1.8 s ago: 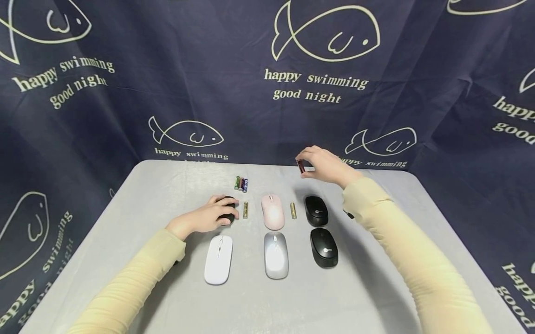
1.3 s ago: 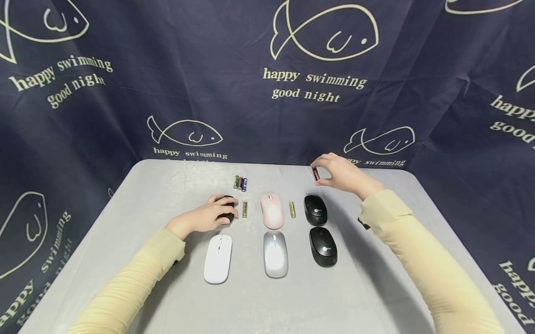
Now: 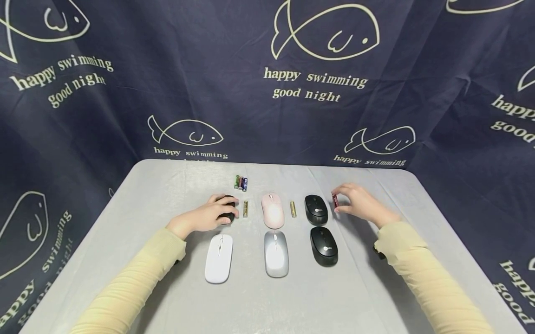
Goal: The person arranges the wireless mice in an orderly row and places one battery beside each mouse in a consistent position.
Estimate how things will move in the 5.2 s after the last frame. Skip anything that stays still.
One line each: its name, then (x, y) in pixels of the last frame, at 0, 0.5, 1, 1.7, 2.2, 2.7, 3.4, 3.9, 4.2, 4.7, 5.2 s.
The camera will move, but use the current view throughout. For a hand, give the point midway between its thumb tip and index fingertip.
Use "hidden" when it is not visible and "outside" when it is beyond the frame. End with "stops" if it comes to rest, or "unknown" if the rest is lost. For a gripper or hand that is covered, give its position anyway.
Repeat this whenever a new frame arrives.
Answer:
right hand: (339, 202) (339, 208) (337, 209) (337, 209) (336, 204) (328, 195) (307, 183) (293, 177) (285, 175) (269, 172) (258, 172)

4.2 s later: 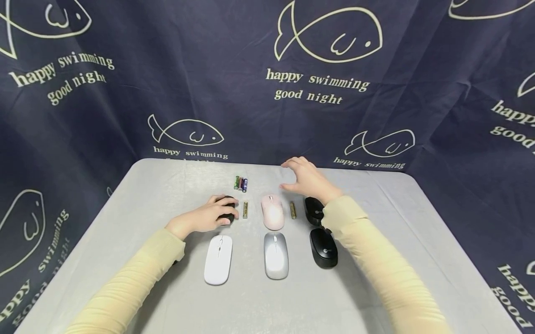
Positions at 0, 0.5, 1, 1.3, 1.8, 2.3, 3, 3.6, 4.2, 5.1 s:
right hand: (286, 176) (270, 173) (259, 173) (255, 175) (250, 177) (248, 181) (248, 185) (249, 187) (250, 187) (251, 179)

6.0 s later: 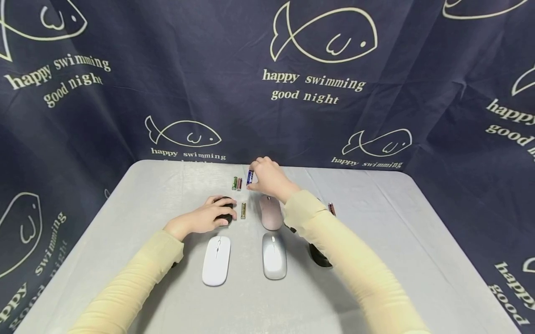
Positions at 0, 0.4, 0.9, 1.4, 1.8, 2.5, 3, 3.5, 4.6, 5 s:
blue battery: (250, 177) (249, 185) (248, 197) (247, 217) (246, 229) (244, 247) (243, 251) stops
right hand: (253, 179) (253, 186) (252, 200) (252, 218) (250, 231) (247, 250) (247, 254) (247, 255) (247, 255) (246, 242)

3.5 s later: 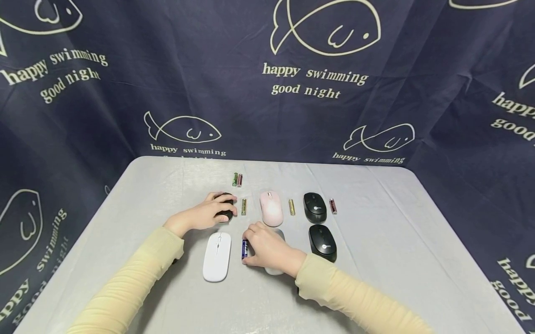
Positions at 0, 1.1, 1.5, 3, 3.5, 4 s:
right hand: (248, 252) (247, 252) (246, 239) (245, 192) (242, 179) (239, 173)

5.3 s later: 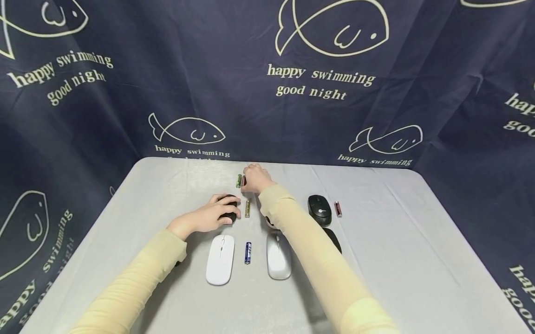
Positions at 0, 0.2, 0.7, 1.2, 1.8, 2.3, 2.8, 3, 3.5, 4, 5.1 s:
pinkish-red battery: (244, 181) (243, 180) (243, 181) (243, 180) (250, 174) (258, 169) (265, 166) (268, 166) (276, 167) (283, 171) (298, 204)
right hand: (247, 181) (247, 183) (247, 183) (247, 183) (253, 177) (261, 169) (268, 167) (271, 168) (279, 166) (287, 172) (303, 206)

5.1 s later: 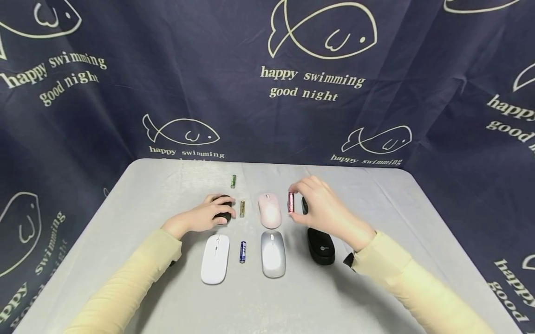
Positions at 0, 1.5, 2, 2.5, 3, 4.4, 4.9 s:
pinkish-red battery: (291, 202) (295, 240) (295, 244) stops
right hand: (296, 204) (300, 242) (300, 247) (299, 247) (299, 247) (273, 207) (258, 191)

